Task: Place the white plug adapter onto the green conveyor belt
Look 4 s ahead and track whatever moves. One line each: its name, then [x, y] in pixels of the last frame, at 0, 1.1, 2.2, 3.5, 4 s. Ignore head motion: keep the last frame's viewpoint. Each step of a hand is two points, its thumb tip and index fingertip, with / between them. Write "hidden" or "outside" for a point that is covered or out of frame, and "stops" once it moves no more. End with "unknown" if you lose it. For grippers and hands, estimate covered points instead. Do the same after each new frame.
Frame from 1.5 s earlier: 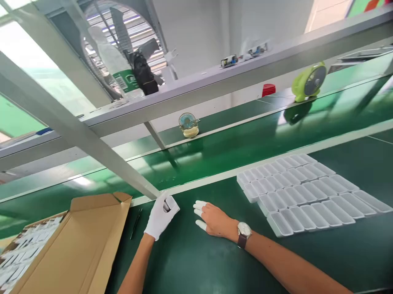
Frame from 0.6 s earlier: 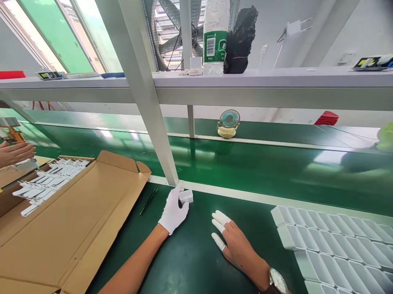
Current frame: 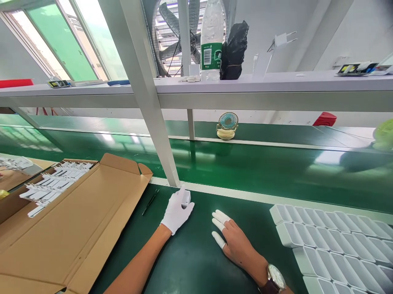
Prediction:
left hand: [191, 202]/[184, 185] [194, 200]/[185, 182] [180, 193]/[184, 184] [178, 194]/[181, 186] [211, 233]/[211, 237]

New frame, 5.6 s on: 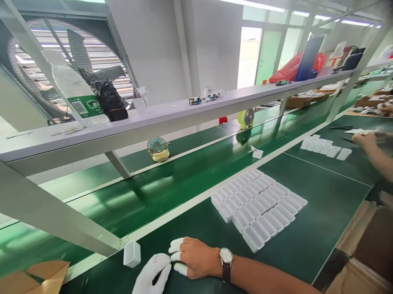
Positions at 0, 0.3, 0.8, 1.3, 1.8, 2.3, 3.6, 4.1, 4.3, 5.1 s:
right hand: [177, 272]/[175, 263] [178, 271]/[175, 269] [174, 278]/[179, 269] [176, 268]/[166, 259] [177, 276]/[163, 263] [176, 289]/[162, 256] [175, 275]/[163, 261] [175, 274]/[163, 261] [176, 274]/[164, 261] [176, 273]/[166, 264]

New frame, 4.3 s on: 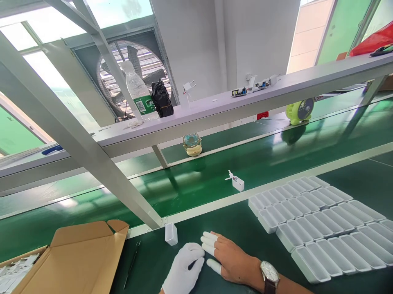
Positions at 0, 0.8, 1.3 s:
right hand: [211, 263]/[199, 247] [211, 263]/[201, 251] [212, 262]/[206, 256]

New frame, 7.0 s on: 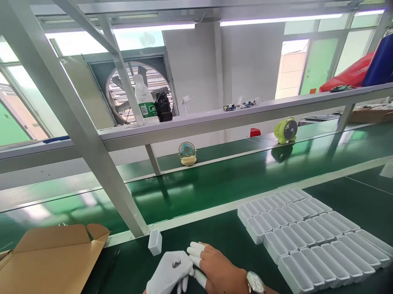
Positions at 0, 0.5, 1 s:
left hand: [195, 260]/[191, 276] [190, 265]/[195, 258] [187, 264]/[192, 259]
right hand: [199, 280]/[189, 265] [196, 285]/[187, 267] [193, 282]/[195, 278]

